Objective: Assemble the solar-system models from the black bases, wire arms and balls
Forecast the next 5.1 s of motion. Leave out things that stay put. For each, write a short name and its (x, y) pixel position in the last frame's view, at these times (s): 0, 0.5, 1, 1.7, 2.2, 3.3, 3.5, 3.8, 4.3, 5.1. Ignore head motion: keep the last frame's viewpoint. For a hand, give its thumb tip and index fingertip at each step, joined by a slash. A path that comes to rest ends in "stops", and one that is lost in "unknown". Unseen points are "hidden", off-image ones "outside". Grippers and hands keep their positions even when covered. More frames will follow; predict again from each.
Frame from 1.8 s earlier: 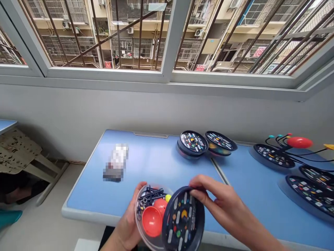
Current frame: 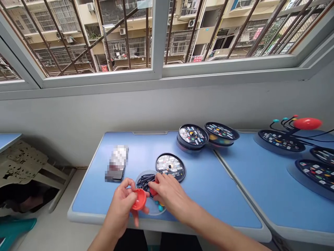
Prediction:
red sun half-shell: (138, 199) (142, 193) (156, 206) (152, 214) (152, 218) (153, 226) (157, 229) (158, 231) (159, 234) (158, 237)
red sun half-shell: (153, 190) (170, 185) (186, 218) hidden hidden (182, 250) outside outside outside outside
left hand: (140, 190)/(137, 189) (153, 203)/(145, 178) (161, 220)/(156, 187) (149, 220)/(150, 194) (151, 226)/(151, 196) (158, 247)/(149, 209) (161, 250)/(153, 212) outside/(155, 214) outside/(157, 214) outside/(157, 220)
right hand: (159, 193)/(157, 196) (178, 180)/(168, 176) (187, 202)/(173, 191) (185, 227)/(169, 197) (184, 235)/(171, 204) (179, 247)/(167, 214) (174, 250)/(167, 216) (172, 250)/(169, 220) (168, 250)/(169, 224) outside/(164, 237)

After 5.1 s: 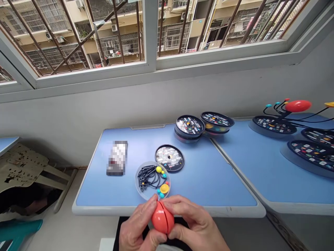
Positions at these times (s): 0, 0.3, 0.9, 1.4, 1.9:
red sun half-shell: (159, 218) (159, 218) (160, 216) (162, 211) (166, 204)
red sun half-shell: (169, 218) (169, 218) (169, 215) (170, 211) (174, 206)
left hand: (167, 239)/(157, 203) (166, 237)/(157, 204) (164, 233)/(157, 201) (165, 226)/(160, 197) (177, 218)/(163, 188)
right hand: (165, 232)/(164, 217) (164, 232)/(163, 214) (164, 227)/(162, 212) (166, 221)/(162, 211) (177, 209)/(172, 198)

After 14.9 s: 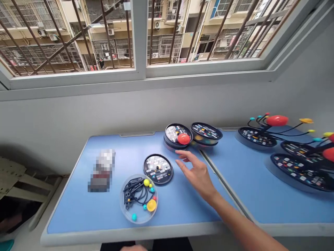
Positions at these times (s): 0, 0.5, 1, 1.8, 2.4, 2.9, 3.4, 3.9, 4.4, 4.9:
long curved black wire arm: hidden hidden hidden (165, 166) (165, 153) (144, 210) stops
short black center post: hidden hidden hidden hidden (138, 171) (132, 188) (135, 179) (167, 159) stops
right hand: (179, 160)/(177, 154) (157, 173)/(156, 178) (143, 202)/(147, 206) (158, 161)/(157, 162) (162, 156)/(163, 161) (148, 198)/(147, 204) (148, 182)/(148, 190) (163, 163)/(163, 163) stops

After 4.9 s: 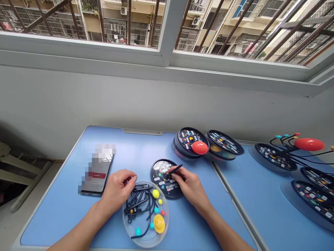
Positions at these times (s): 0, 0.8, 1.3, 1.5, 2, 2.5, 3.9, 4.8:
short black center post: (176, 169) (172, 169) (173, 169) (174, 171) (173, 171) (172, 171) (174, 170) (172, 176)
left hand: (133, 177)/(137, 183) (134, 178)/(138, 183) (135, 178)/(139, 183) (135, 178)/(139, 184) (135, 178)/(139, 184) (135, 177)/(137, 183) (172, 172)/(171, 176) (121, 203)/(125, 206)
right hand: (173, 173)/(168, 173) (170, 173)/(166, 171) (170, 173)/(167, 173) (170, 173)/(168, 176) (169, 173)/(167, 177) (168, 174)/(166, 169) (170, 172)/(170, 179) (150, 219)/(151, 234)

